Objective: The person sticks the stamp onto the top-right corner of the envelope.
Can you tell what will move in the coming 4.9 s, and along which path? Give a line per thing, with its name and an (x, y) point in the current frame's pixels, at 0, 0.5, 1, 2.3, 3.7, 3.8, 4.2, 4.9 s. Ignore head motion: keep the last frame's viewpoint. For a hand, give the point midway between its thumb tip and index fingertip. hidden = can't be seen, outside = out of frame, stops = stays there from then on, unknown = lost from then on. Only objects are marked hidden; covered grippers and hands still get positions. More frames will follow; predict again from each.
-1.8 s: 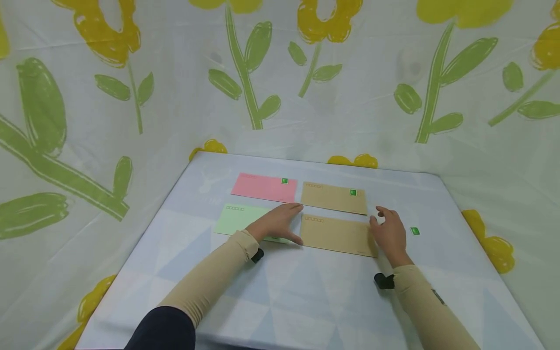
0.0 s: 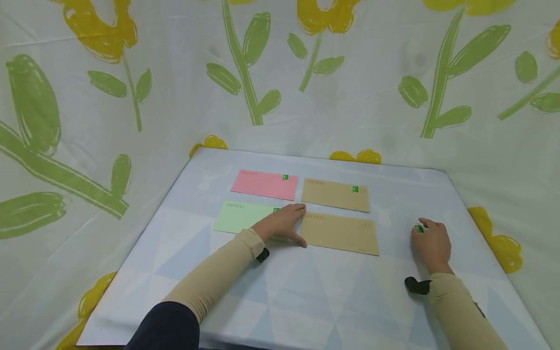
small green postage stamp: (418, 228) (419, 228) (418, 228) (414, 226) (402, 220) (401, 220) (397, 219) (392, 220)
right hand: (420, 227) (422, 229) (421, 230) (420, 228) (408, 220) (407, 219) (403, 218) (398, 217)

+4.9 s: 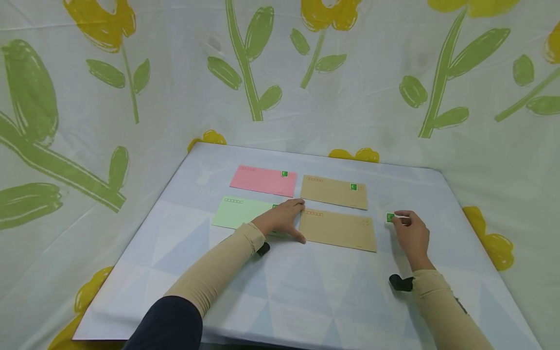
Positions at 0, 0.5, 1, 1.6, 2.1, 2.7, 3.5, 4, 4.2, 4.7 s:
small green postage stamp: (391, 218) (385, 216) (380, 216) (373, 218) (369, 218) (363, 220) (359, 221) stops
right hand: (396, 216) (390, 214) (384, 214) (377, 216) (373, 216) (367, 218) (363, 220) stops

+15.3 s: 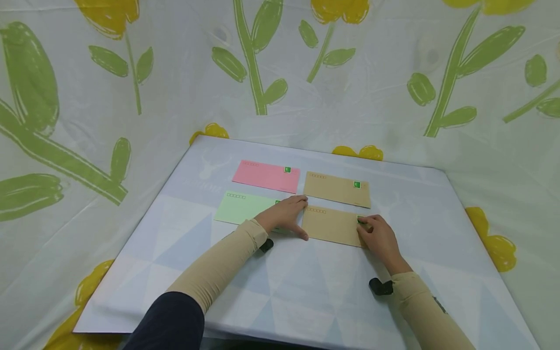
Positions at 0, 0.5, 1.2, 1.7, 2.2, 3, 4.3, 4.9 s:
right hand: (358, 225) (359, 225) (358, 224) (358, 224) (358, 225) (359, 224) (364, 215) (372, 214)

